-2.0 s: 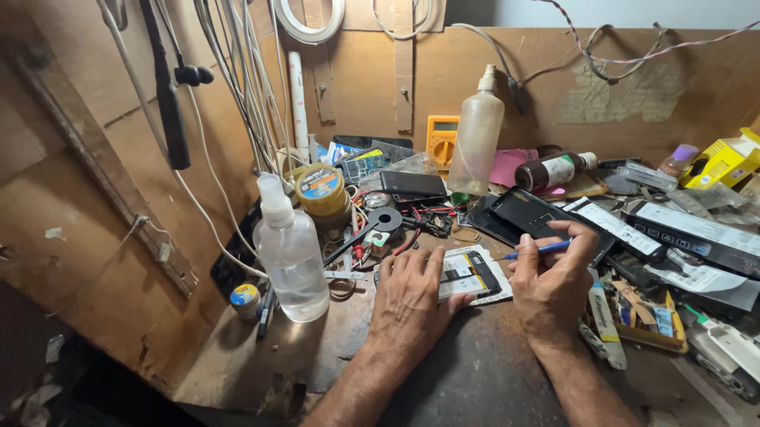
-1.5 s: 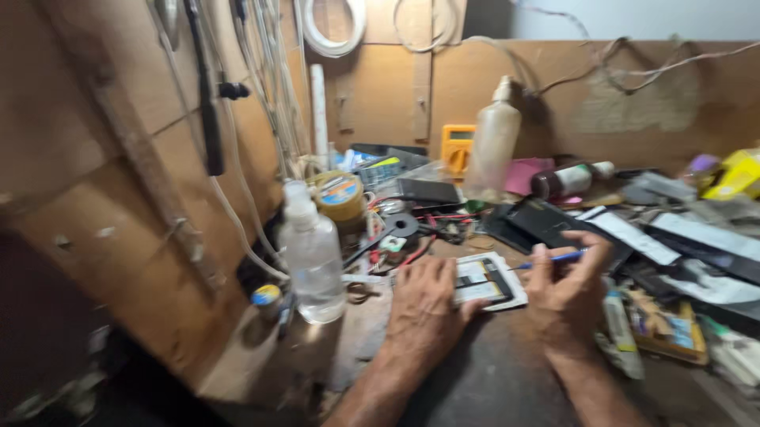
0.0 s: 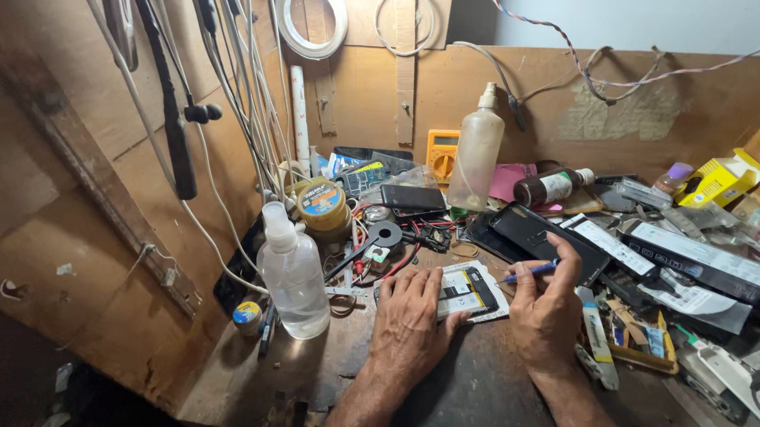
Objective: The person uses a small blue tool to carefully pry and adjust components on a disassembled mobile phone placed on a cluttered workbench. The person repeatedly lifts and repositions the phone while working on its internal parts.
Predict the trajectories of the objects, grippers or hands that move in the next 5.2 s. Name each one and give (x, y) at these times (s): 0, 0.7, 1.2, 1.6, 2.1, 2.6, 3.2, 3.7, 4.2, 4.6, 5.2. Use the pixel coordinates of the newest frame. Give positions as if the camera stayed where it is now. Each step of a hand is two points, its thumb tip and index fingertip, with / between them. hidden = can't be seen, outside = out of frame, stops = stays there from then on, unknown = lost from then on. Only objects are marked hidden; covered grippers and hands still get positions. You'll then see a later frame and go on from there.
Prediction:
small blue screwdriver: (530, 273) (537, 268) (531, 278) (532, 278) (536, 278) (545, 275) (518, 279) (507, 273) (497, 261) (523, 245) (510, 260)
right hand: (519, 264)/(549, 236) (526, 259)/(559, 234) (521, 268)/(548, 242) (523, 269)/(551, 241) (525, 268)/(552, 242) (532, 265)/(562, 241) (511, 270)/(536, 240) (492, 269)/(508, 240) (482, 266)/(493, 239) (506, 240)/(524, 208) (497, 258)/(514, 227)

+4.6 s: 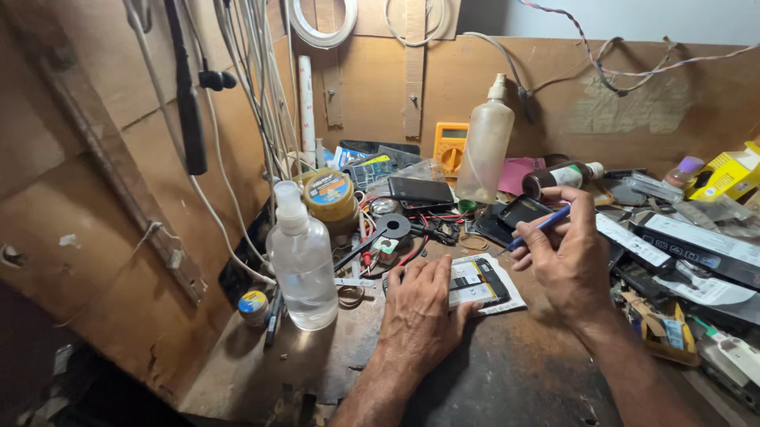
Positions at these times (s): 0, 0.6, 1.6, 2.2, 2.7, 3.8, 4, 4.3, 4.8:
small blue screwdriver: (537, 229) (522, 246) (521, 241) (507, 238) (493, 236) (531, 241) (525, 241) (522, 241) (532, 240)
right hand: (520, 223)/(540, 191) (508, 243)/(527, 212) (502, 241)/(518, 214) (490, 240)/(510, 215) (483, 240)/(494, 217) (516, 237)/(539, 209) (511, 239)/(534, 210) (509, 240)/(528, 213) (515, 237)/(543, 207)

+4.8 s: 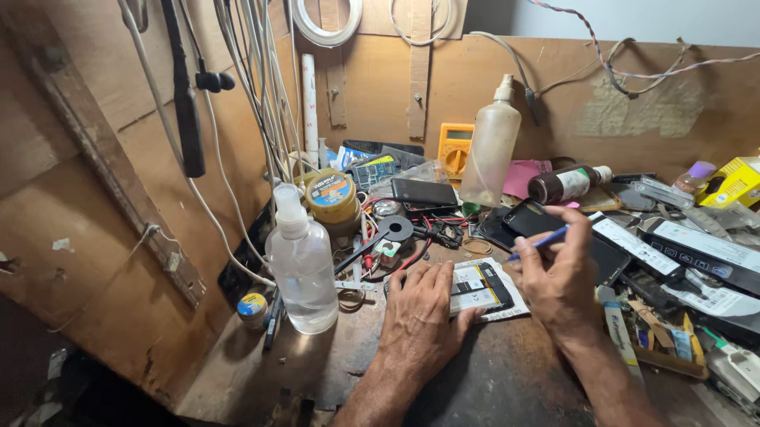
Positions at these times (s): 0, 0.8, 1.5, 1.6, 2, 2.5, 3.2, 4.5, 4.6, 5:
opened mobile phone with exposed battery: (458, 289) (459, 290) (459, 289) (459, 290) (459, 289) (459, 289) (461, 298) (465, 256) stops
small blue screwdriver: (537, 244) (540, 248) (526, 250) (533, 249) (536, 252) (530, 255) (563, 255) (545, 269) (544, 268) (552, 268)
left hand: (474, 314)/(449, 266) (476, 314)/(449, 265) (478, 314)/(446, 265) (478, 312)/(446, 262) (474, 313)/(447, 264) (477, 313)/(446, 264) (486, 325)/(454, 264) (446, 215)/(460, 241) (462, 220)/(466, 238) (435, 215)/(453, 215)
right hand: (520, 241)/(548, 211) (523, 245)/(552, 213) (511, 252)/(530, 215) (517, 246)/(545, 209) (519, 247)/(548, 212) (513, 253)/(536, 217) (543, 245)/(583, 212) (521, 260)/(504, 273) (523, 263)/(502, 272) (508, 272)/(505, 274)

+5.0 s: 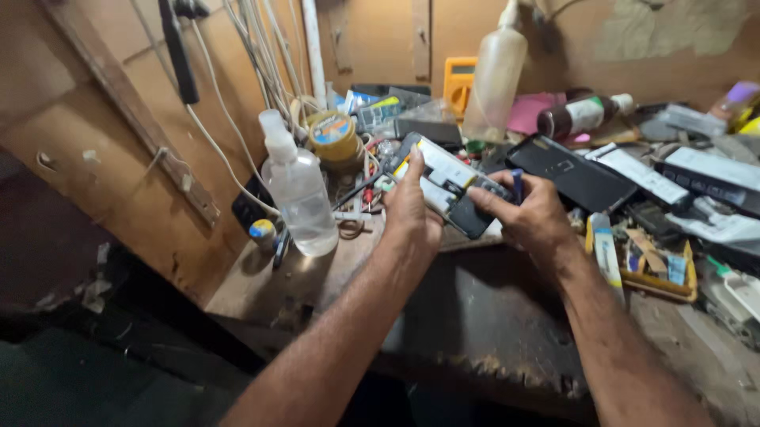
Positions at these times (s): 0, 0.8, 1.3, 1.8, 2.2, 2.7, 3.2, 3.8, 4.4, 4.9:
opened mobile phone with exposed battery: (444, 185) (457, 215) (445, 217) (445, 216) (442, 213) (436, 209) stops
small blue screwdriver: (518, 187) (524, 185) (563, 179) (556, 167) (550, 158) (501, 173) (477, 185) (479, 183) (474, 186) (475, 191)
left hand: (413, 144)/(435, 145) (453, 254)/(461, 171) (443, 251)/(421, 164) (449, 245)/(427, 168) (455, 237)/(428, 175) (449, 232)/(425, 175) stops
right hand: (474, 191)/(475, 196) (489, 190)/(482, 196) (544, 149)/(529, 166) (527, 154)/(538, 161) (541, 160)/(537, 155) (493, 167)/(512, 148) (471, 182)/(492, 148) (469, 184)/(493, 149) (457, 203)/(481, 147) (466, 202)/(485, 151)

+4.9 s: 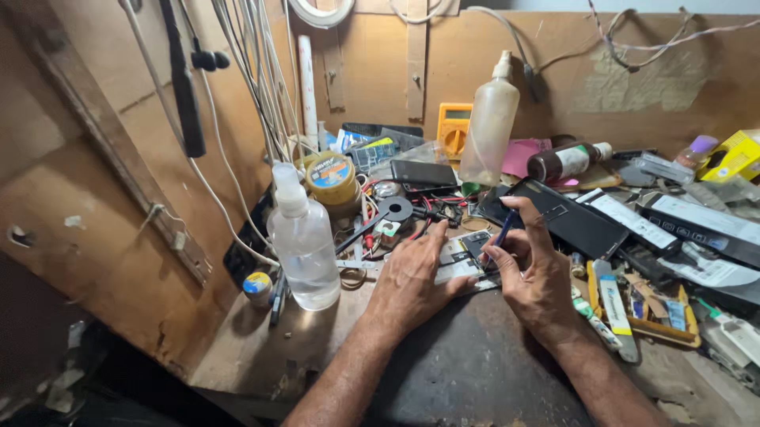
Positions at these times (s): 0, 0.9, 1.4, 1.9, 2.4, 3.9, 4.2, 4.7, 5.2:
small blue screwdriver: (500, 238) (504, 233) (503, 234) (505, 232) (506, 231) (509, 225) (508, 224) (537, 227) (537, 232)
right hand: (489, 249)/(510, 199) (485, 249)/(514, 193) (481, 251)/(515, 194) (488, 247)/(518, 190) (497, 244)/(519, 195) (494, 235)/(509, 197) (494, 240)/(512, 194) (532, 230)/(561, 185) (528, 237)/(554, 192)

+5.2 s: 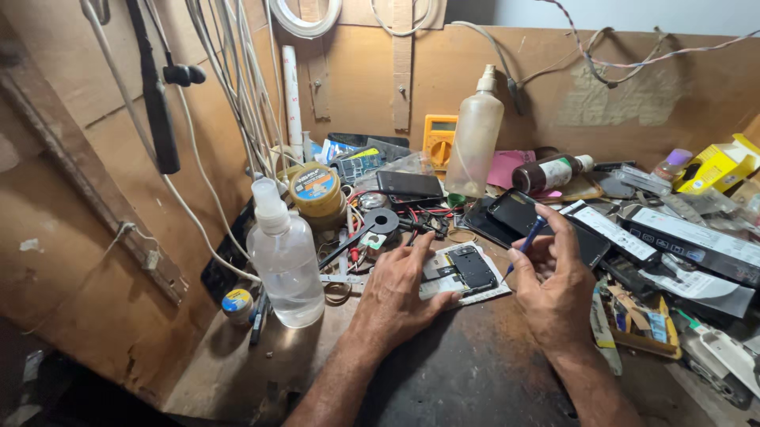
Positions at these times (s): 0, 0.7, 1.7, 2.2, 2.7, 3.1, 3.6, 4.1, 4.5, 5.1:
small blue screwdriver: (524, 247) (516, 240) stops
right hand: (515, 252)/(540, 207) (505, 247)/(536, 202) (492, 248)/(518, 198) (488, 247)/(512, 198) (500, 243)/(520, 194) (502, 243)/(516, 200) (492, 240)/(515, 201) (507, 232)/(517, 195) (506, 235)/(519, 195) (500, 239)/(520, 204)

